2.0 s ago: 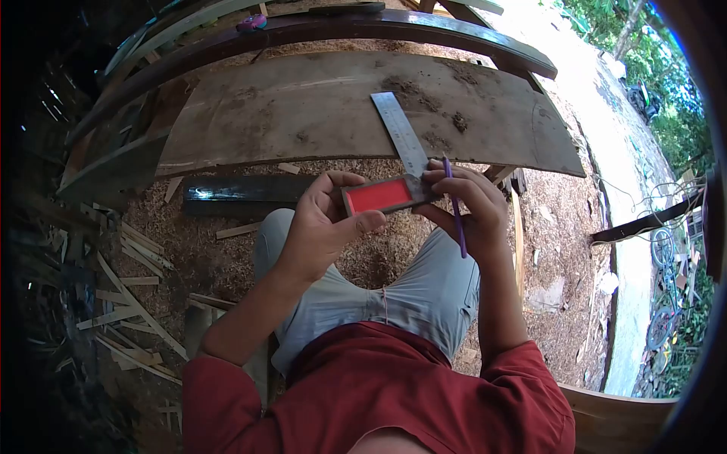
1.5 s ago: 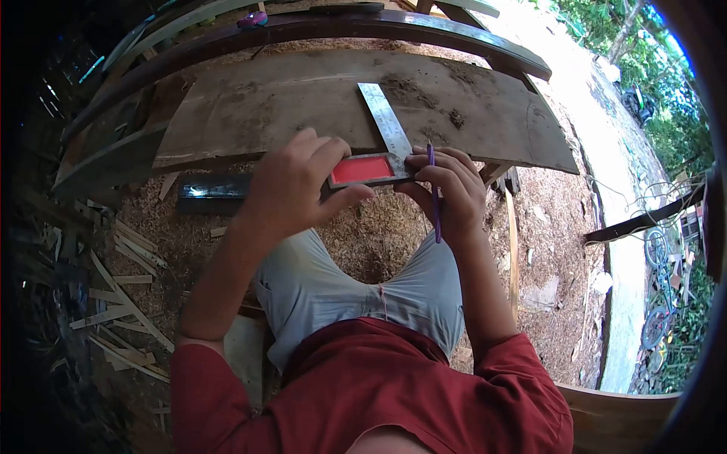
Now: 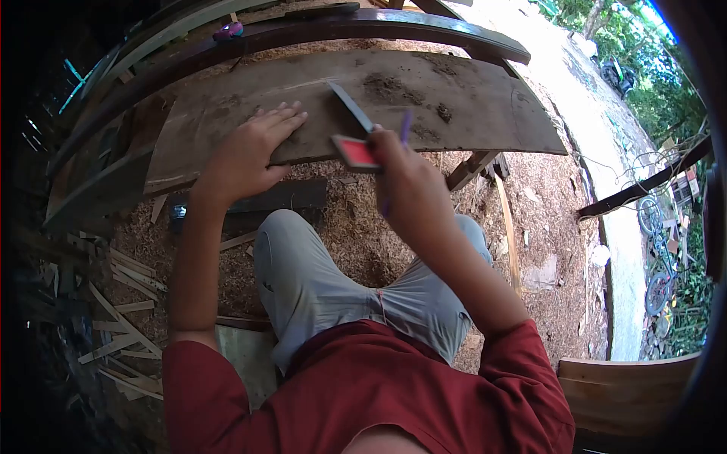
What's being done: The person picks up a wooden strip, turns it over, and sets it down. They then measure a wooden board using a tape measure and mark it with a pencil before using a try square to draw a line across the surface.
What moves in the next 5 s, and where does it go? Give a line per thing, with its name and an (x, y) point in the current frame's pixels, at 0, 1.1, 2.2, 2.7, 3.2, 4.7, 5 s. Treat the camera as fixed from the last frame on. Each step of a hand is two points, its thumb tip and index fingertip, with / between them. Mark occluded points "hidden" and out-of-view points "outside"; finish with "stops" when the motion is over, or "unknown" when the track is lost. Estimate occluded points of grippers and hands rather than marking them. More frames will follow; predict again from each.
small try square with bright red handle: (361, 131) (343, 115) (460, 109) (383, 76) (352, 74) (482, 161) (383, 164)
purple pencil: (396, 159) (369, 136) (479, 146) (409, 88) (378, 78) (502, 203) (414, 204)
right hand: (383, 168)/(376, 142) (367, 146)/(353, 122) (469, 151)/(465, 124) (401, 108)/(397, 90) (374, 98)/(365, 83) (494, 205)/(486, 180) (398, 208)/(393, 180)

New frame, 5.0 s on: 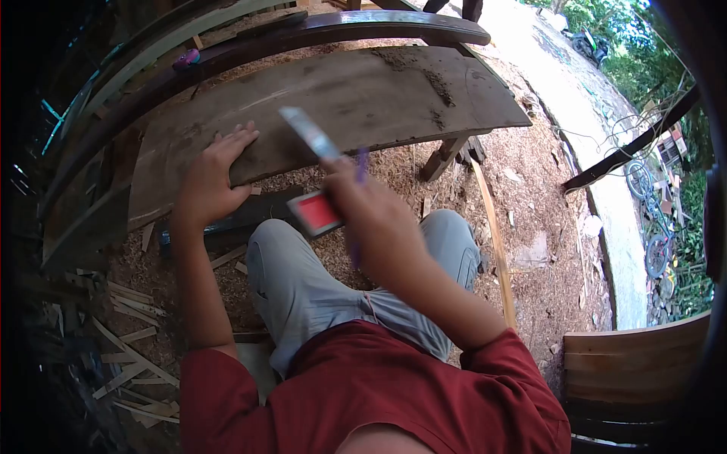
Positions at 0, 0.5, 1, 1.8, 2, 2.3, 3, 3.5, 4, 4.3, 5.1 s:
small try square with bright red handle: (323, 170) (436, 121) (365, 134) (407, 60) (298, 77) (407, 56) (324, 77) (76, 150) hidden hidden hidden
purple pencil: (359, 204) (467, 153) (406, 168) (422, 72) (322, 69) (423, 66) (368, 89) (83, 120) hidden hidden hidden
left hand: (237, 183)/(255, 132) (247, 183)/(257, 131) (247, 186)/(250, 132) (247, 186)/(248, 138) (246, 185)/(248, 138) (246, 184)/(248, 134) (259, 175)/(245, 120) unknown
right hand: (344, 210)/(334, 184) (450, 153)/(443, 133) (394, 169)/(378, 147) (410, 77)/(404, 64) (326, 91)/(317, 81) (410, 69)/(406, 60) (365, 97)/(332, 75) (86, 157)/(68, 159) unknown

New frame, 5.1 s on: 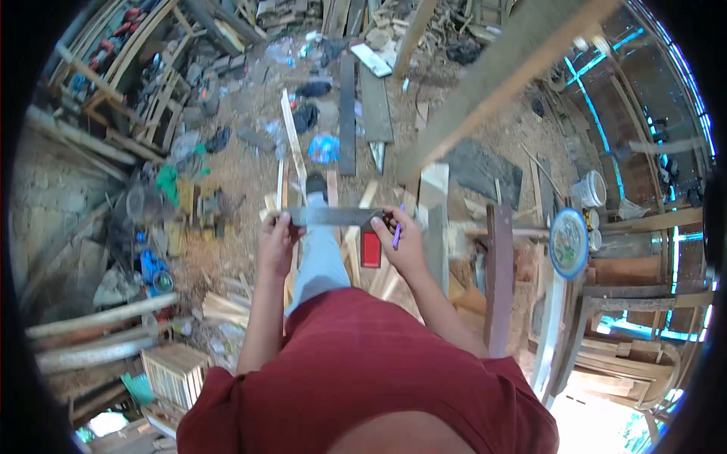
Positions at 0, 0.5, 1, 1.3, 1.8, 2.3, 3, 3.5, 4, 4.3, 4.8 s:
small try square with bright red handle: (350, 221) (360, 32) (437, 9) (475, 14) (545, 68) (598, 75) (639, 112) (656, 140) (660, 147) stops
large try square with worn dark handle: hidden hidden hidden hidden hidden hidden (664, 132) (666, 146) (672, 147) stops
purple pencil: (396, 235) (388, 46) (453, 28) (485, 31) (541, 69) (596, 80) hidden hidden (661, 157) stops
left hand: (284, 214)/(286, 215) (323, 17)/(324, 20) outside outside (522, 40)/(523, 45) (588, 58)/(593, 66) (633, 105)/(636, 105) (651, 133)/(653, 134) (655, 142)/(657, 143) stops
right hand: (374, 223)/(377, 211) (377, 36)/(379, 38) (450, 22)/(452, 26) (483, 25)/(484, 30) (542, 68)/(542, 70) (595, 77)/(594, 79) (653, 135)/(650, 134) (658, 158)/(657, 156) stops

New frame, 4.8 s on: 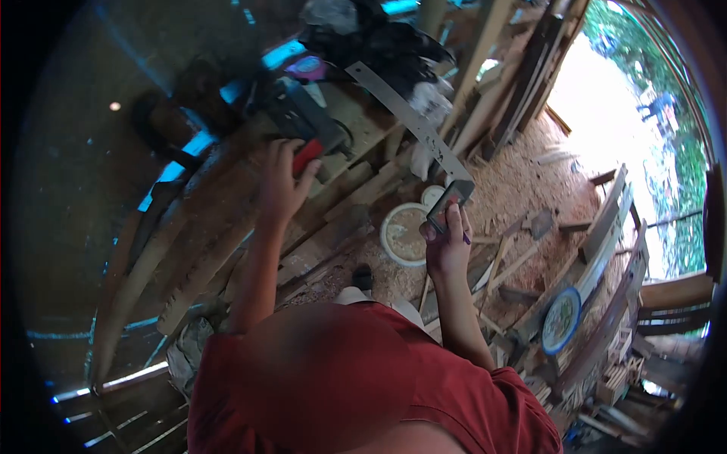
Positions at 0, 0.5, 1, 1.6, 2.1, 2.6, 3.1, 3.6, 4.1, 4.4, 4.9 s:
small try square with bright red handle: (311, 129) (333, 143) hidden hidden hidden hidden hidden hidden hidden hidden hidden
large try square with worn dark handle: (426, 138) (559, 309) outside outside outside outside outside outside (624, 432) (642, 398) (659, 366)
purple pencil: (463, 236) (510, 353) outside outside outside outside outside outside (619, 427) (635, 398) (653, 362)
left hand: (316, 160)/(301, 143) (351, 160)/(324, 133) (515, 443)/(535, 433) outside outside outside outside outside/(602, 453) (618, 422)/(618, 421) (635, 389)/(633, 389) (650, 359)/(649, 358)
right hand: (455, 207)/(447, 199) (517, 330)/(511, 324) outside/(505, 452) outside outside outside outside outside (618, 426)/(619, 423) (634, 398)/(634, 396) (652, 364)/(652, 363)

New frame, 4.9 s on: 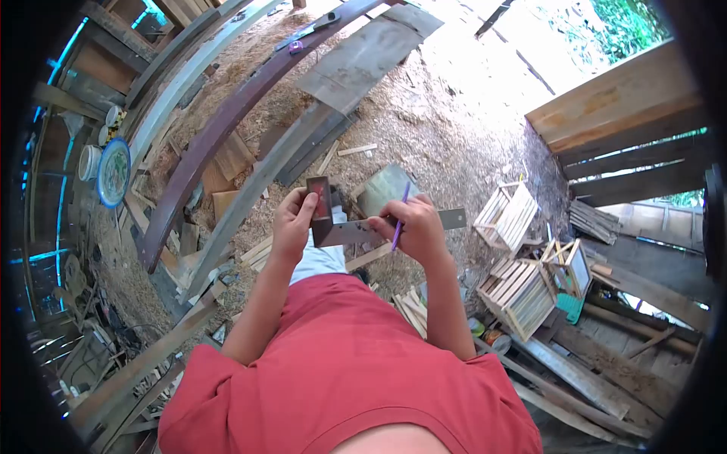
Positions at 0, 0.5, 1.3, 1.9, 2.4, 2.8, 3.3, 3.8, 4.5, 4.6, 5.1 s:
large try square with worn dark handle: (358, 232) (388, 58) (438, 22) (407, 19) (396, 31) (391, 41) (390, 47) (392, 47) (396, 47) stops
purple pencil: (401, 217) (456, 75) (457, 30) (434, 28) (423, 39) (420, 41) (419, 48) (421, 49) (419, 55) stops
left hand: (313, 195)/(319, 192) (337, 67)/(334, 63) (443, 40)/(438, 39) (414, 37)/(407, 36) (410, 47)/(398, 39) (410, 60)/(398, 50) (406, 66)/(396, 57) (406, 65)/(397, 59) stops
right hand: (370, 226)/(388, 221) (440, 57)/(440, 60) (445, 28)/(441, 29) (423, 27)/(420, 28) (413, 41)/(408, 37) (414, 53)/(407, 43) (412, 59)/(407, 54) stops

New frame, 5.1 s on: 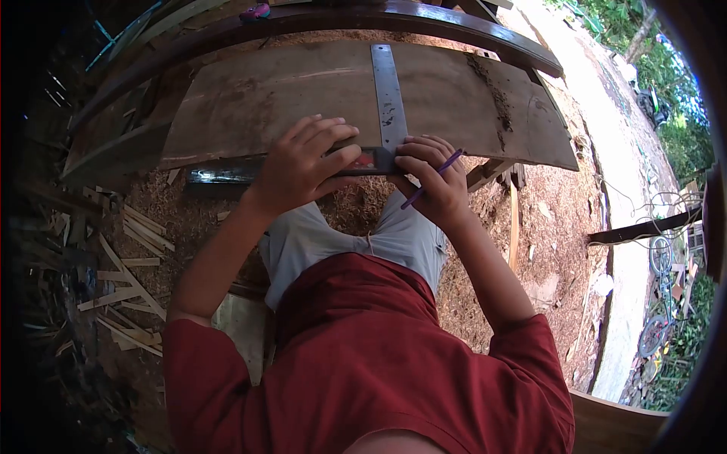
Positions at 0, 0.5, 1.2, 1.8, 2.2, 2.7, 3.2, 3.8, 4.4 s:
left hand: (353, 181)/(355, 151) (343, 162)/(360, 149) (348, 161)/(358, 154) stops

